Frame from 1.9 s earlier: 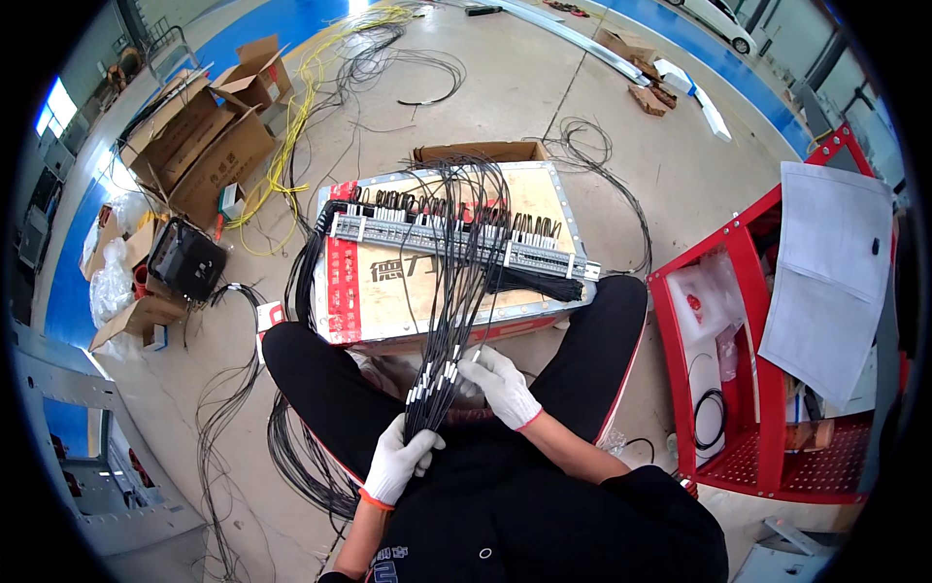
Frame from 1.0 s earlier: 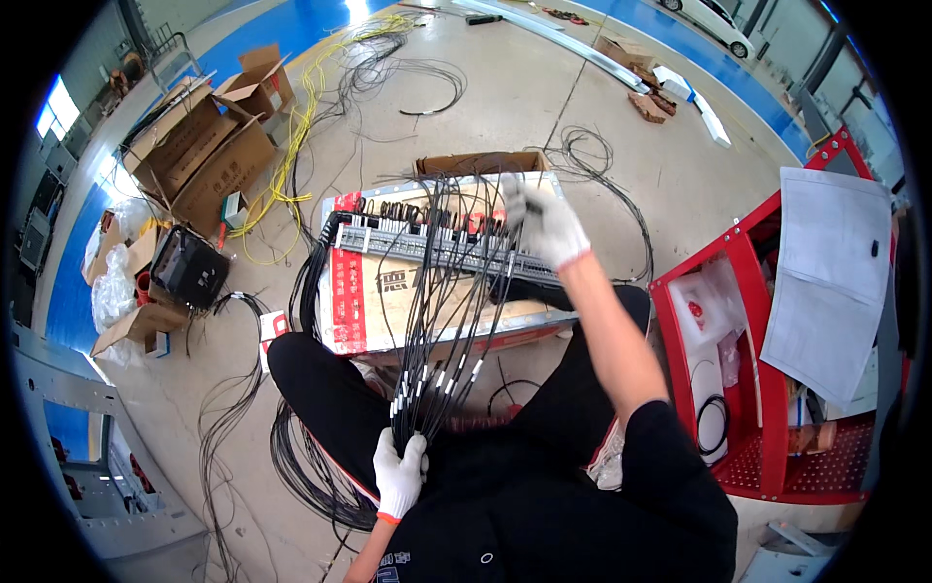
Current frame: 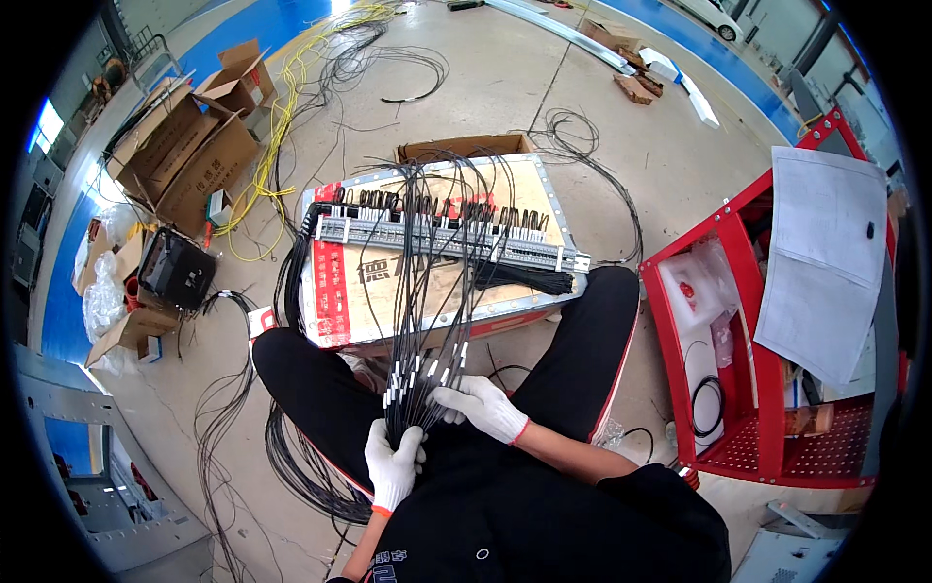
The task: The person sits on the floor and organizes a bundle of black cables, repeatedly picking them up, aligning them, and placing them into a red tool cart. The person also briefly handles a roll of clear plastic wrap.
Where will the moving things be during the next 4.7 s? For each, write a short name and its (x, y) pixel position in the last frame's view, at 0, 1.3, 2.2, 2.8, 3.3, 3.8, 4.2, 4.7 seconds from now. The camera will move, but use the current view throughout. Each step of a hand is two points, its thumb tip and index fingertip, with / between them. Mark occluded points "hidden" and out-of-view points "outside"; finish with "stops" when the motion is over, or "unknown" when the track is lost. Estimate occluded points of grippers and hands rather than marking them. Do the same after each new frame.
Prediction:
bundle of black cables with white labels: (417, 364) (404, 357) (406, 363) (408, 370) (416, 372) (395, 379) (403, 376) (411, 370)
left hand: (416, 427)/(407, 432) (410, 428)/(400, 426) (415, 434)/(415, 435) (412, 447)/(412, 446) (413, 435)/(419, 439) (402, 430)/(407, 435) (412, 433)/(411, 439) (413, 434)/(411, 444)
right hand: (439, 393)/(434, 406) (496, 325)/(472, 345) (451, 351)/(434, 372) (509, 203)/(501, 215) (411, 412)/(406, 422) (433, 390)/(418, 398) (433, 390)/(423, 393) (481, 267)/(469, 277)

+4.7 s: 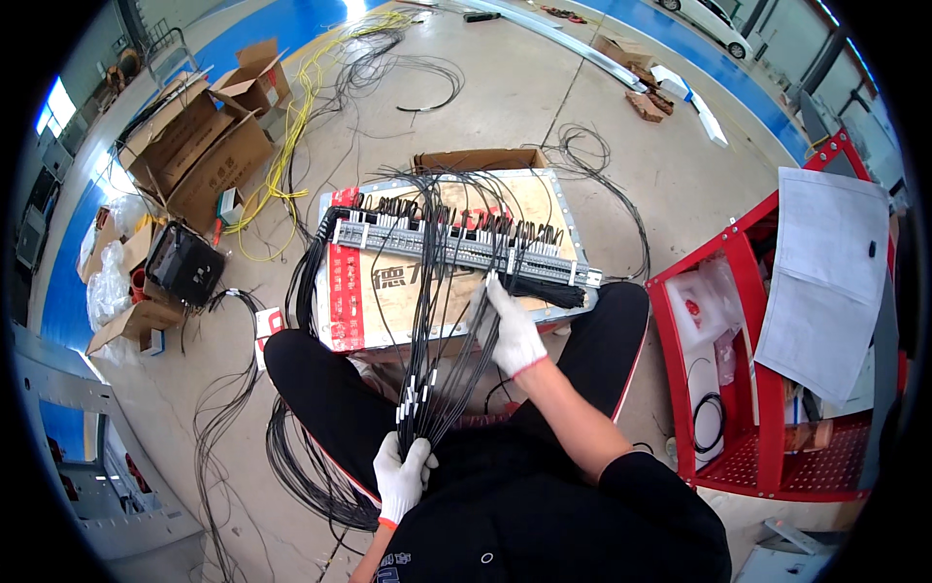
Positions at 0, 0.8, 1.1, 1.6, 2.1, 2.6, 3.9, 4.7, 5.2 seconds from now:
bundle of black cables with white labels: (424, 376) (422, 379) (420, 379) (443, 385) (427, 385) (435, 380) (455, 386) (446, 373) (452, 375)
right hand: (497, 278)/(485, 287) (425, 428)/(416, 431) (454, 345)/(441, 358) (482, 254)/(472, 266) (479, 248)/(471, 258) (423, 418)/(417, 414) (433, 402)/(418, 391) (454, 386)/(440, 373) (488, 198)/(464, 197)

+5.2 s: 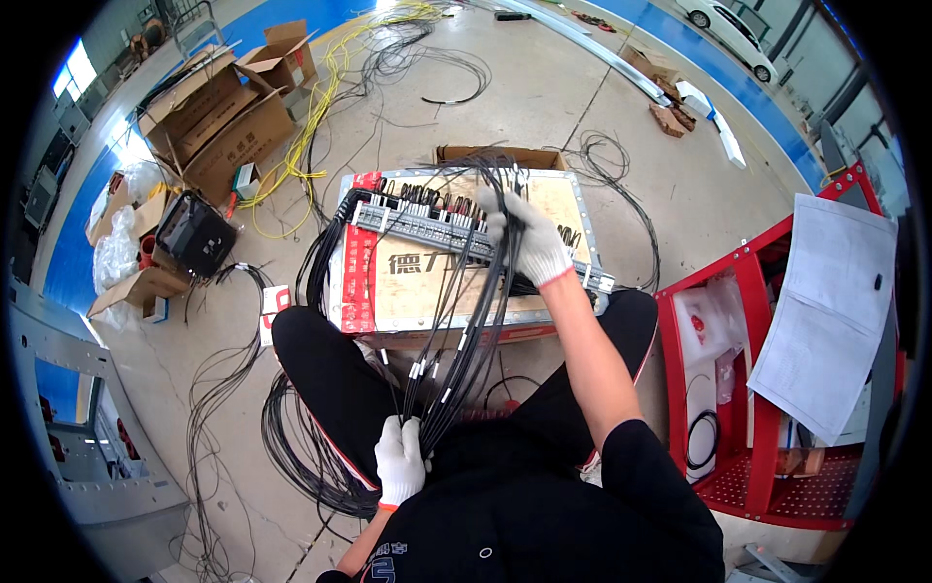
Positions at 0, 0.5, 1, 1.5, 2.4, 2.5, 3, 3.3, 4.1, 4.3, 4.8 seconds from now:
bundle of black cables with white labels: (460, 366) (474, 372) (472, 375) (477, 372) (475, 369) (471, 369) (489, 357) (467, 396) (472, 382) (476, 380) (486, 355)
left hand: (410, 423)/(418, 428) (400, 427)/(401, 432) (396, 439)/(399, 443) (397, 437)/(399, 441) (406, 429)/(405, 438) (406, 431)/(407, 440) (428, 429)/(435, 444) (423, 429)/(431, 448) (424, 435)/(429, 445) (425, 433)/(429, 445) (435, 433)/(436, 442)
right hand: (511, 195)/(488, 192) (519, 204)/(499, 211) (517, 220)/(509, 221) (508, 207)/(511, 221) (500, 215)/(526, 185) (496, 218)/(526, 184) (446, 410)/(430, 403) (454, 377)/(444, 367) (434, 303)/(430, 299) (467, 238)/(455, 237) (472, 403)/(456, 400)

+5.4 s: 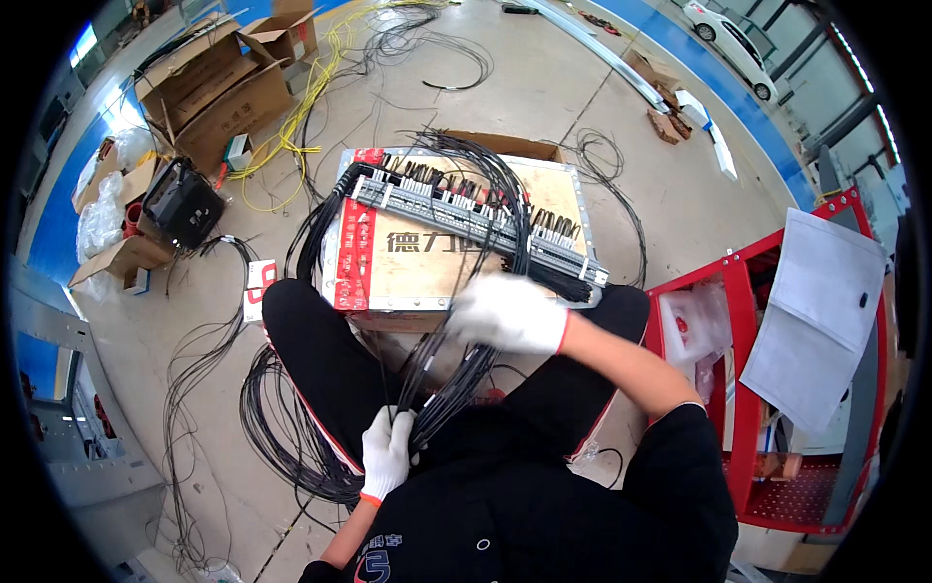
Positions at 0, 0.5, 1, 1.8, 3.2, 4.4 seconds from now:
bundle of black cables with white labels: (466, 372) (464, 368) (487, 343) (470, 367) (467, 351) (477, 356)
left hand: (405, 412)/(415, 420) (402, 414)/(413, 424) (415, 418)/(420, 427) (412, 415)/(417, 421) (444, 424)/(442, 409) (440, 423)/(443, 429)
right hand: (468, 337)/(461, 328) (470, 305)/(472, 301) (443, 414)/(441, 409) (522, 280)/(532, 278) (463, 387)/(462, 368) (542, 252)/(534, 248)

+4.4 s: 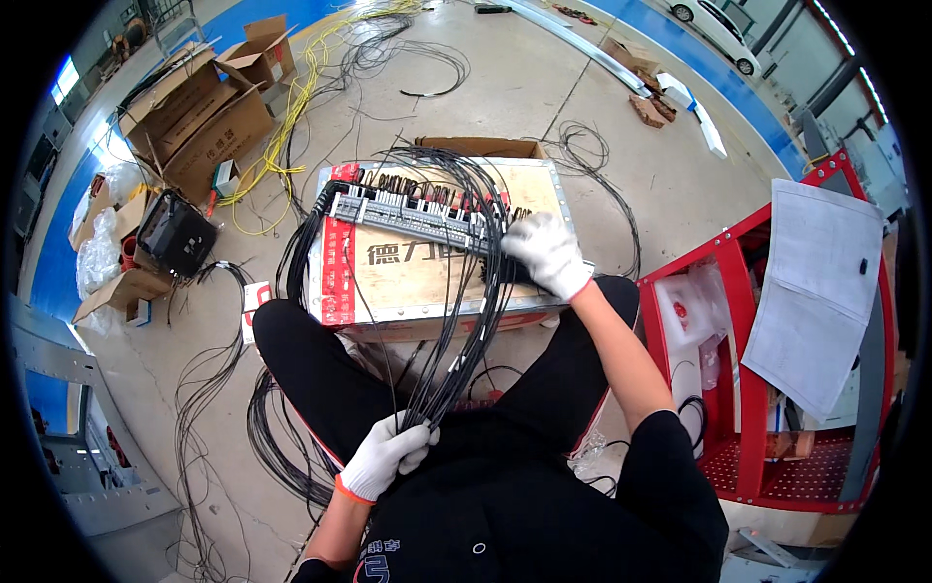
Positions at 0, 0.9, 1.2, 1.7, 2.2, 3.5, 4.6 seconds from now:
left hand: (428, 430)/(432, 436) (427, 431)/(433, 437) (426, 426)/(439, 430) (423, 420)/(434, 423) (424, 424)/(435, 425) (430, 424)/(442, 429) (423, 426)/(433, 415)
right hand: (520, 251)/(512, 248) (468, 373)/(459, 363) (466, 381)/(459, 374) (482, 312)/(469, 311) (508, 257)/(491, 259) (483, 367)/(474, 357) (514, 242)/(483, 229)

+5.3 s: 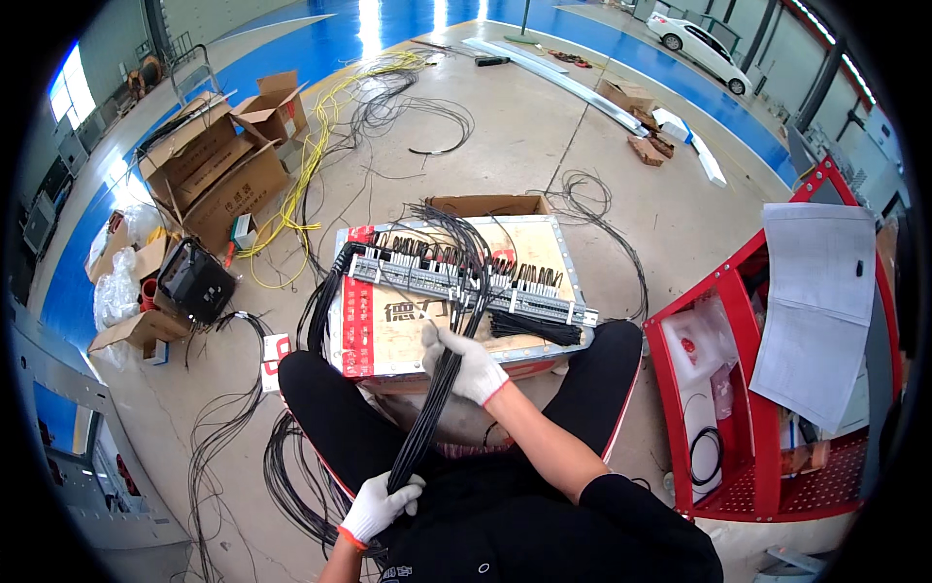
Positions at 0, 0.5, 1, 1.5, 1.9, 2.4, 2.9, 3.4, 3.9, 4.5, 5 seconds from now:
bundle of black cables with white labels: (447, 369) (469, 369) (457, 388) (454, 387) (455, 377) (447, 379) (443, 382) (458, 385) (451, 380) (443, 384) (442, 397)
left hand: (420, 487)/(421, 487) (422, 498)/(420, 492) (374, 494)/(373, 474) (450, 421)/(471, 428) (453, 425)/(452, 440) (437, 414)/(443, 433) (436, 421)/(444, 436) (446, 423)/(450, 432) (446, 429)/(440, 437) (438, 419)/(440, 437) (430, 422)/(441, 431)
right hand: (441, 327)/(426, 326) (467, 313)/(451, 326) (434, 409)/(423, 411) (497, 334)/(482, 324) (447, 314)/(443, 291) (479, 228)/(481, 223) (494, 202)/(504, 194) (514, 363)/(510, 373) (489, 342)/(490, 342) (517, 266)/(542, 244) (440, 376)/(449, 367)

